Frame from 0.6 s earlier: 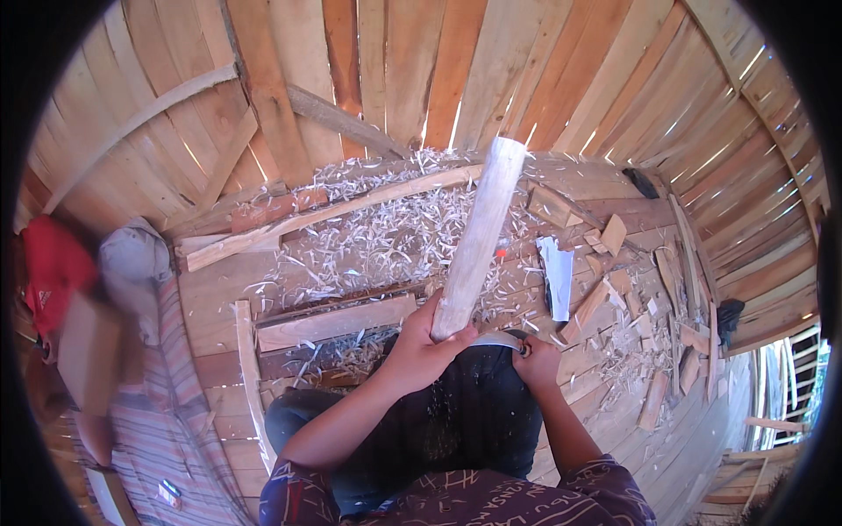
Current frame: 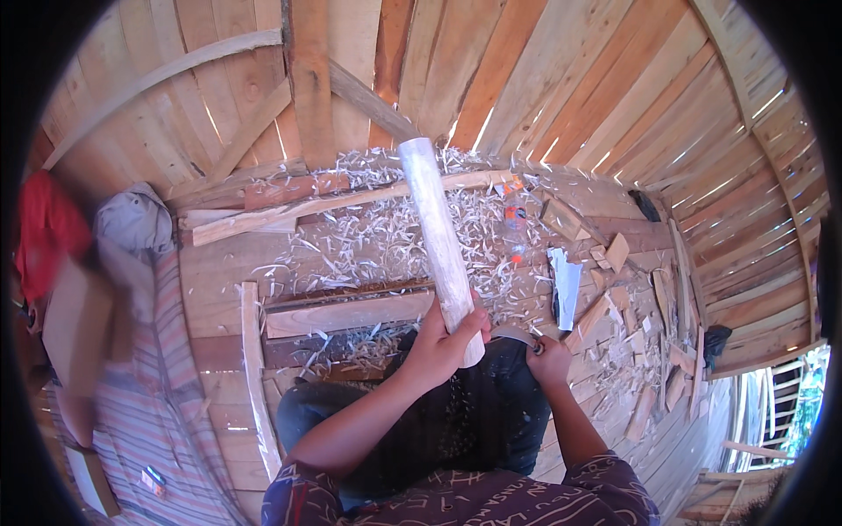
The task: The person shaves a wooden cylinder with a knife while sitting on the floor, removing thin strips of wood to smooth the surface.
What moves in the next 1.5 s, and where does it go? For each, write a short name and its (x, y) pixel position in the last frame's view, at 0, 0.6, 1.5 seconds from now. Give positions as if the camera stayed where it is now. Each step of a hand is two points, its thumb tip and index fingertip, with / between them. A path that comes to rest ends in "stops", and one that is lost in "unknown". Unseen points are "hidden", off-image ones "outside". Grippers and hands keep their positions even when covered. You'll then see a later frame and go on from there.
pale wooden cylinder: (442, 251) (433, 334) (496, 338)
curved-blade knife: (521, 337) (573, 339) (496, 383)
left hand: (482, 314)/(476, 302) (520, 374)/(523, 357) (465, 409)/(452, 404)
right hand: (530, 346)/(538, 346) (528, 357)/(514, 355) (522, 397)/(521, 403)

